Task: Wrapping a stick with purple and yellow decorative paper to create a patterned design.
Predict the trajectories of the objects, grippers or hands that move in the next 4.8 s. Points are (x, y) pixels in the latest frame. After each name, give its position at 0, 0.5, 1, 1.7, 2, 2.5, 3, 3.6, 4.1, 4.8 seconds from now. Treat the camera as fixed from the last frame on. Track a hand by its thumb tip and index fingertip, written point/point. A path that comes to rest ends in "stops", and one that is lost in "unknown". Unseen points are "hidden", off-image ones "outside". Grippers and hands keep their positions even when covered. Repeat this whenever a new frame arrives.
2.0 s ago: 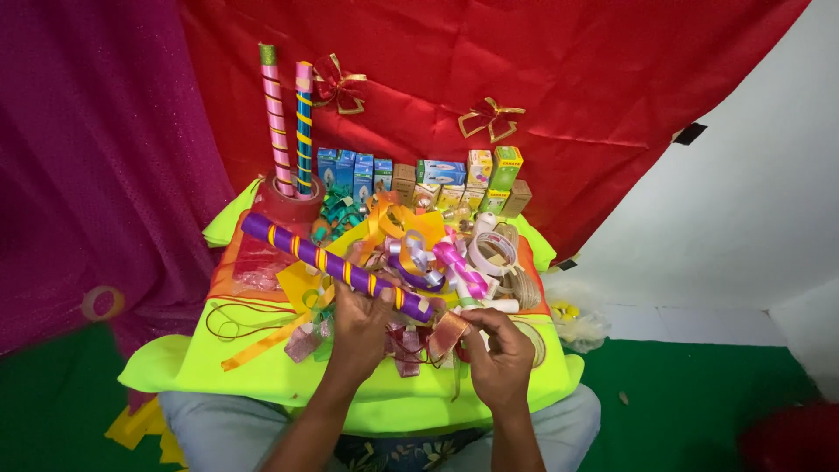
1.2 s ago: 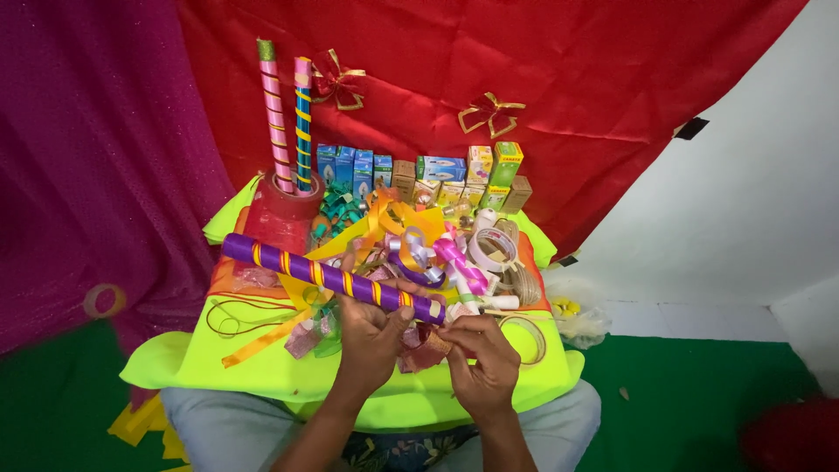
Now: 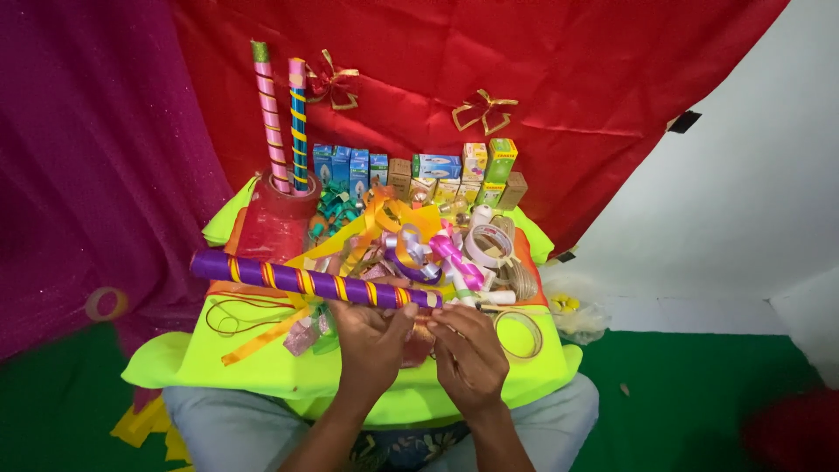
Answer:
purple stick with yellow spiral: (316, 283) (324, 283) (318, 286) (318, 295) (313, 300) (310, 294) (313, 294) (317, 297) (318, 300) (303, 313)
short copper ribbon piece: (419, 344) (418, 340) (422, 341) (428, 342) (432, 337) (430, 333) (434, 330) (435, 336) (431, 340) (425, 334)
left hand: (411, 304)/(342, 255) (417, 306)/(344, 259) (421, 317)/(339, 261) (422, 326)/(340, 265) (420, 326)/(333, 264) (420, 331)/(326, 269) (421, 335)/(334, 269) (421, 336)/(336, 269) (416, 334)/(334, 276) (408, 325)/(325, 277)

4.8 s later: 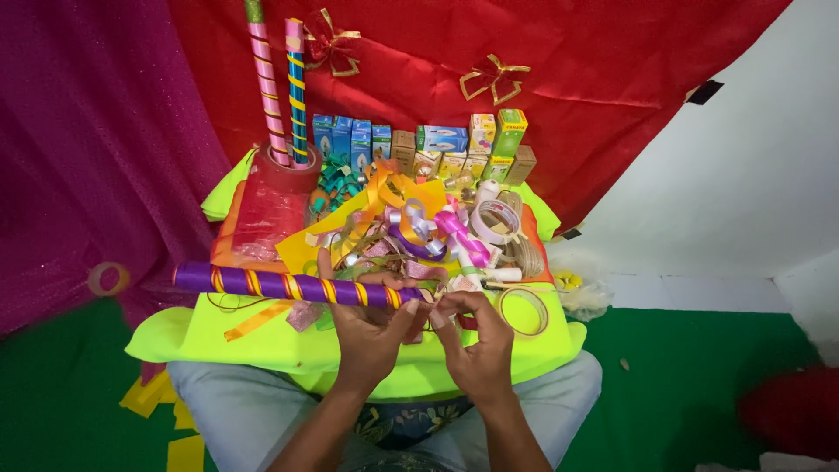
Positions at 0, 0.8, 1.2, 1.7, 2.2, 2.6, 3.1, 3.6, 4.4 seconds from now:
short copper ribbon piece: (429, 309) (426, 313) (423, 325) (425, 324) (423, 327) (422, 327) (421, 326) (426, 308) (421, 314)
right hand: (435, 313)/(443, 303) (423, 320)/(434, 310) (428, 318)/(434, 322) (431, 318)/(432, 319) (432, 318)/(434, 316) (429, 319)/(436, 305) (428, 318)/(429, 311) (421, 317)/(427, 303) (413, 326)/(415, 320)

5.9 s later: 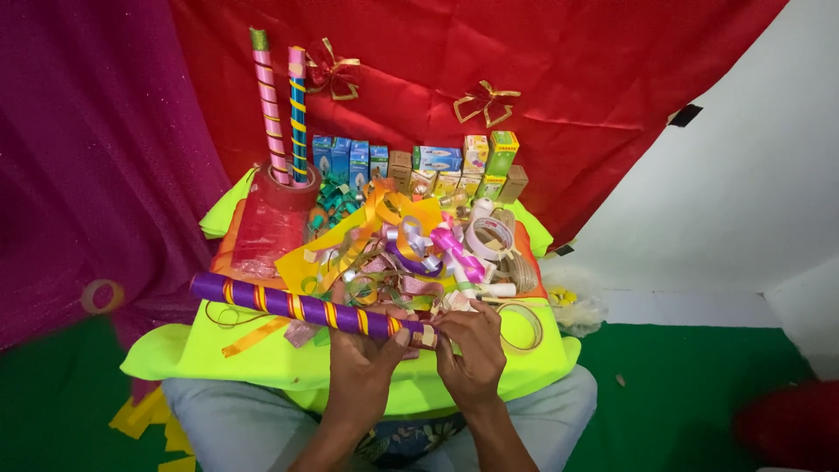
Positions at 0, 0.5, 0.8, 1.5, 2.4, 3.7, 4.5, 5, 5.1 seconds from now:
purple stick with yellow spiral: (313, 311) (319, 310) (310, 299) (309, 299) (307, 291) (298, 288) (294, 296) (303, 292) (298, 297)
short copper ribbon piece: (422, 334) (420, 334) (420, 319) (422, 321) (407, 327) (400, 322) stops
left hand: (401, 329)/(337, 282) (403, 328)/(342, 285) (396, 315)/(333, 269) (402, 325)/(336, 274) (397, 315)/(336, 272) (393, 307)/(341, 281) (387, 305)/(344, 283) (392, 309)/(351, 294) (397, 313)/(353, 306)
right hand: (431, 327)/(437, 327) (440, 325)/(434, 327) (445, 321)/(439, 322) (422, 310)/(423, 319) (419, 322)/(411, 323) (409, 335)/(402, 324) (407, 342)/(409, 320) (407, 345)/(424, 315) (400, 345)/(411, 319)

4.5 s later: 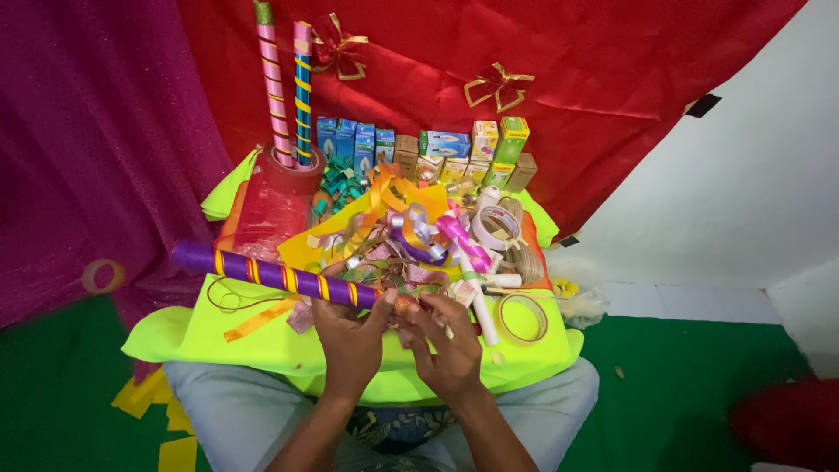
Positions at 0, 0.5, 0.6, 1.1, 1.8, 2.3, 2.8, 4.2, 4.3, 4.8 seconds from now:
purple stick with yellow spiral: (296, 281) (306, 277) (300, 282) (326, 267) (327, 281) (345, 263) (384, 253) (423, 308) (420, 318) (399, 305)
short copper ribbon piece: (406, 308) (409, 311) (405, 309) (418, 323) (425, 318) (410, 337) (415, 347) (341, 334) (336, 333) (314, 278)
left hand: (391, 292)/(347, 269) (396, 296)/(354, 280) (401, 300)/(356, 292) (369, 284)/(366, 272) (375, 286)/(367, 284) (390, 285)/(381, 273) (411, 284)/(400, 280) (426, 324)/(423, 301) (421, 332)/(418, 308) (409, 333)/(409, 312)
right hand: (411, 330)/(413, 308) (410, 333)/(429, 303) (404, 333)/(416, 307) (409, 333)/(418, 308) (410, 337)/(428, 301) (456, 319)/(439, 296) (412, 344)/(407, 329) (485, 328)/(469, 314) (506, 333)/(503, 310) (494, 330)/(483, 318)

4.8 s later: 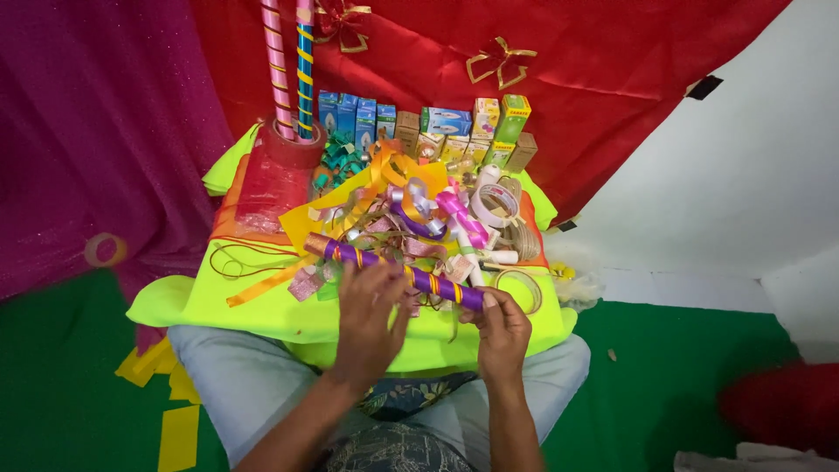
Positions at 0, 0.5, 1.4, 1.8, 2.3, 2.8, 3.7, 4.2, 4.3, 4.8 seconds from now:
purple stick with yellow spiral: (399, 273) (363, 262) (366, 229) (362, 231) (348, 229) (326, 228) stops
short copper ribbon piece: (316, 244) (292, 205) (357, 149) (355, 150) (337, 150) (305, 153) stops
small yellow paper scrap: hidden hidden hidden hidden hidden hidden (442, 242) (438, 239) (437, 239) (427, 250)
left hand: (408, 297)/(409, 276) (415, 305)/(416, 281) (380, 290)/(378, 265) (374, 289)/(375, 263) (360, 284)/(362, 261) (338, 277)/(344, 257) (339, 281)/(347, 258) stops
right hand: (491, 299)/(480, 287) (433, 319)/(427, 306) (414, 329)/(409, 310) (408, 335)/(407, 317) (414, 342)/(406, 336) (459, 291)/(456, 283) (443, 273)/(442, 268) (457, 239)/(453, 222) (456, 252)/(450, 239) (448, 248)/(435, 237)

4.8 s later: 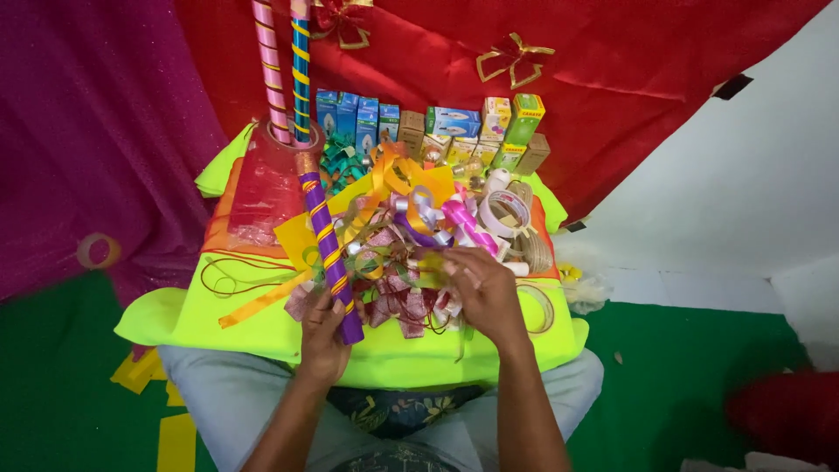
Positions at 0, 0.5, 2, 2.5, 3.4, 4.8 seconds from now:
long sheer mauve ribbon: (400, 300) (400, 300) (425, 297) (449, 297) (488, 254) (404, 265)
right hand: (454, 269)/(441, 256) (491, 257)/(488, 240) (458, 320)/(448, 316) (501, 307)/(492, 306) (584, 296)/(571, 294) (423, 285)/(417, 271)

